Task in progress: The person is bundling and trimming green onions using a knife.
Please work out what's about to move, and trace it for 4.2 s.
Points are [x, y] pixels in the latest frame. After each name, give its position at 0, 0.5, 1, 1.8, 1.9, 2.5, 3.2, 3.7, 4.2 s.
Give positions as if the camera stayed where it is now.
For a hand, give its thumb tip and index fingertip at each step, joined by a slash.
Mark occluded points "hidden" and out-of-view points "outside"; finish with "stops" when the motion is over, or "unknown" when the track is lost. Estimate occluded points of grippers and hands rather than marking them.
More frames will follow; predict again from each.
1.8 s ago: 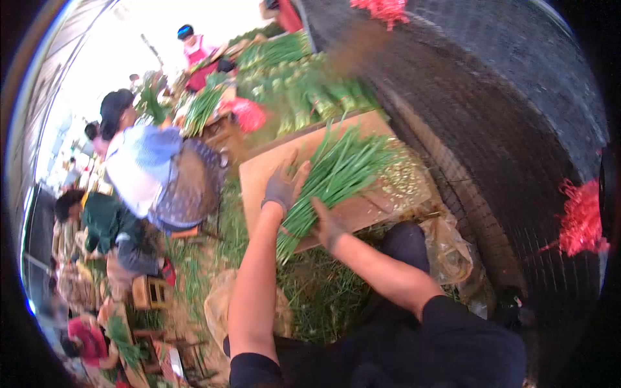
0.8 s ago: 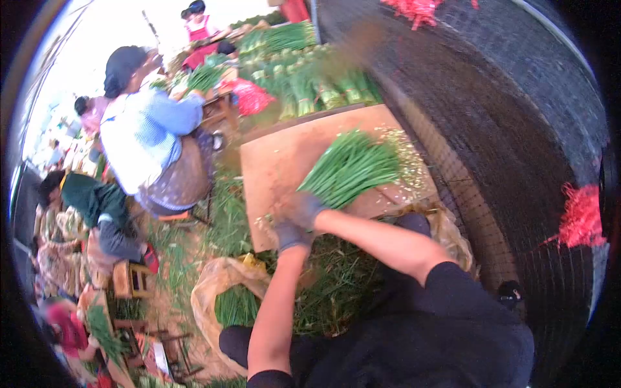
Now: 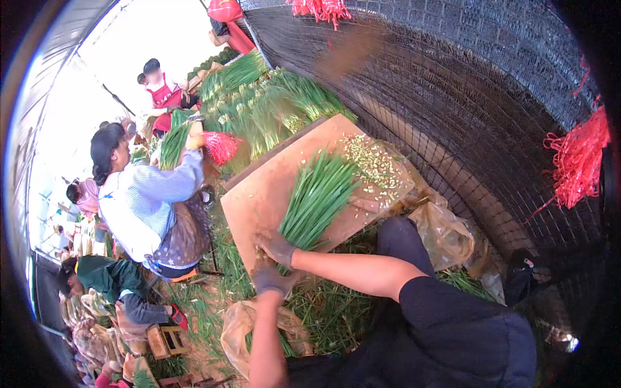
bunch of green onions tied with red string: [312, 209] [303, 217] [274, 222] [232, 253] [226, 256] [221, 303] [230, 305] [256, 260] [253, 262]
cleaver with wooden handle: [359, 202] [359, 202] [339, 187] [349, 149] [375, 131] [299, 228] [358, 169] [327, 202] [319, 204]
left hand: [297, 272]/[272, 254] [293, 272]/[268, 254] [285, 272]/[269, 262] [278, 303]/[270, 291] [279, 304]/[275, 288] [263, 333]/[265, 308] [257, 306]/[259, 280] [301, 260]/[300, 251] [301, 229]/[276, 212]
right hand: [250, 237]/[253, 246] [292, 290]/[297, 288] [352, 219]/[354, 212] [353, 172]/[357, 162] [358, 164]/[363, 158] [312, 235]/[311, 238] [361, 192]/[361, 183] [336, 224]/[331, 208] [332, 230]/[326, 211]

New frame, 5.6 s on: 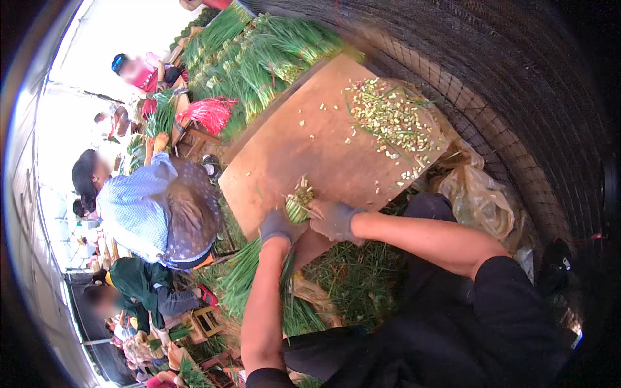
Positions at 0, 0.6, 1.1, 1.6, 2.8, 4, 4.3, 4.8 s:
bunch of green onions tied with red string: [257, 264] [259, 272] [248, 261] [254, 262] [249, 277] [253, 316] [252, 334] [261, 339]
cleaver with wooden handle: [310, 206] [308, 211] [334, 144] [341, 158] stops
left hand: [309, 222]/[285, 205] [306, 226]/[281, 197] [316, 253]/[296, 218] [323, 291]/[316, 278] [295, 284]/[283, 275] [346, 348]/[291, 338] [307, 355]/[290, 331] [303, 363]/[288, 349]
right hand: [317, 227]/[314, 220] [317, 230]/[314, 222] [349, 174]/[354, 161] [305, 233]/[301, 218] [303, 287]/[312, 286] [318, 359]/[300, 320] [333, 377]/[313, 340] outside

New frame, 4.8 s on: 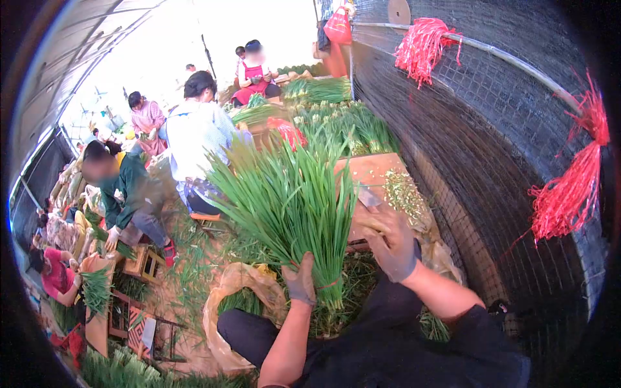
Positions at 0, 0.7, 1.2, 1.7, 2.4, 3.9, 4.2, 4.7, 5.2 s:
left hand: [307, 255]/[298, 247] [312, 259]/[306, 248] [315, 261]/[305, 247] [312, 262]/[308, 252] [312, 259]/[312, 259] [312, 261]/[303, 258] stops
right hand: [361, 236]/[361, 215] [357, 212]/[354, 198] [342, 228]/[343, 208] [399, 196]/[388, 208] [330, 224]/[328, 204] [317, 220]/[318, 200] [317, 217]/[326, 217] [315, 226]/[318, 207] [315, 219]/[320, 203]

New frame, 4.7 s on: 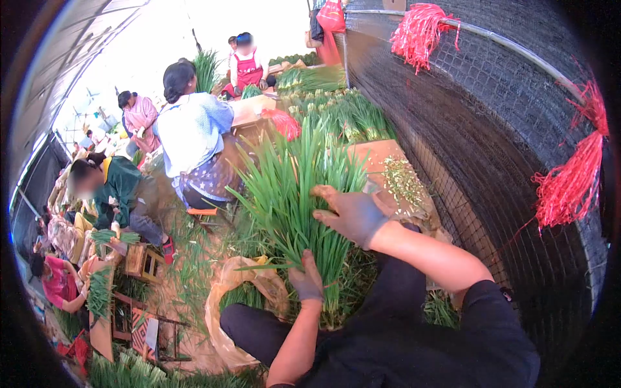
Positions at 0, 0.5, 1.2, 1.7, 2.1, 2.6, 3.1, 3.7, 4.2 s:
bunch of green onions tied with red string: [303, 209] [301, 210] [295, 215] [290, 216] [288, 218] [298, 217] [307, 221] [286, 225] [303, 219]
left hand: [307, 251]/[300, 251] [307, 254]/[299, 251] [295, 254]/[289, 252] [295, 253]/[291, 252] [294, 257]/[286, 253] [299, 259]/[292, 254] [304, 257]/[301, 255] [282, 255]/[282, 257] [288, 255]/[285, 251]
right hand: [316, 217]/[318, 196] [315, 210]/[320, 192] [325, 222]/[327, 228] [333, 260]/[335, 252] [335, 268]/[338, 268] [320, 261]/[322, 247] [323, 255]/[322, 246] [401, 225]/[391, 230] [340, 215]/[343, 199]

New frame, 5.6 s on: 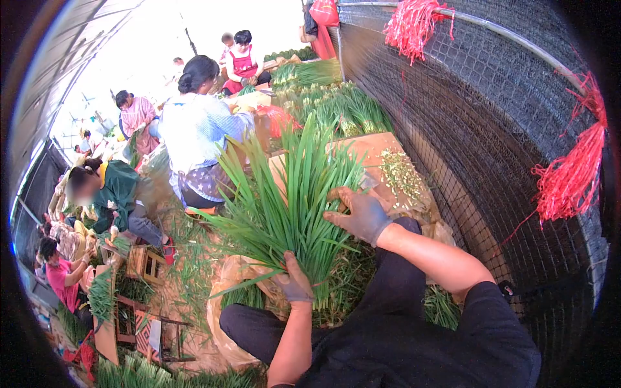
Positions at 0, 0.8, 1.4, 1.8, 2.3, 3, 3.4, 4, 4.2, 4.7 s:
bunch of green onions tied with red string: [296, 213] [297, 213] [293, 222] [299, 220] [308, 218] [302, 224] [302, 224] [304, 225] [304, 226] [311, 232]
left hand: [287, 253]/[277, 248] [289, 253]/[278, 248] [286, 255]/[277, 250] [287, 257]/[278, 253] [296, 255]/[282, 249] [299, 257]/[279, 254] [298, 258]/[288, 255] [295, 259]/[287, 254] [299, 258]/[291, 252] [307, 260]/[298, 254]
right hand: [328, 216]/[333, 199] [345, 193]/[349, 192] [351, 261]/[351, 264] [351, 175]/[364, 177] [352, 169]/[348, 164] [330, 176]/[329, 152] [327, 171]/[329, 154] [360, 269]/[354, 268] [317, 247]/[305, 229] [304, 182]/[314, 201]

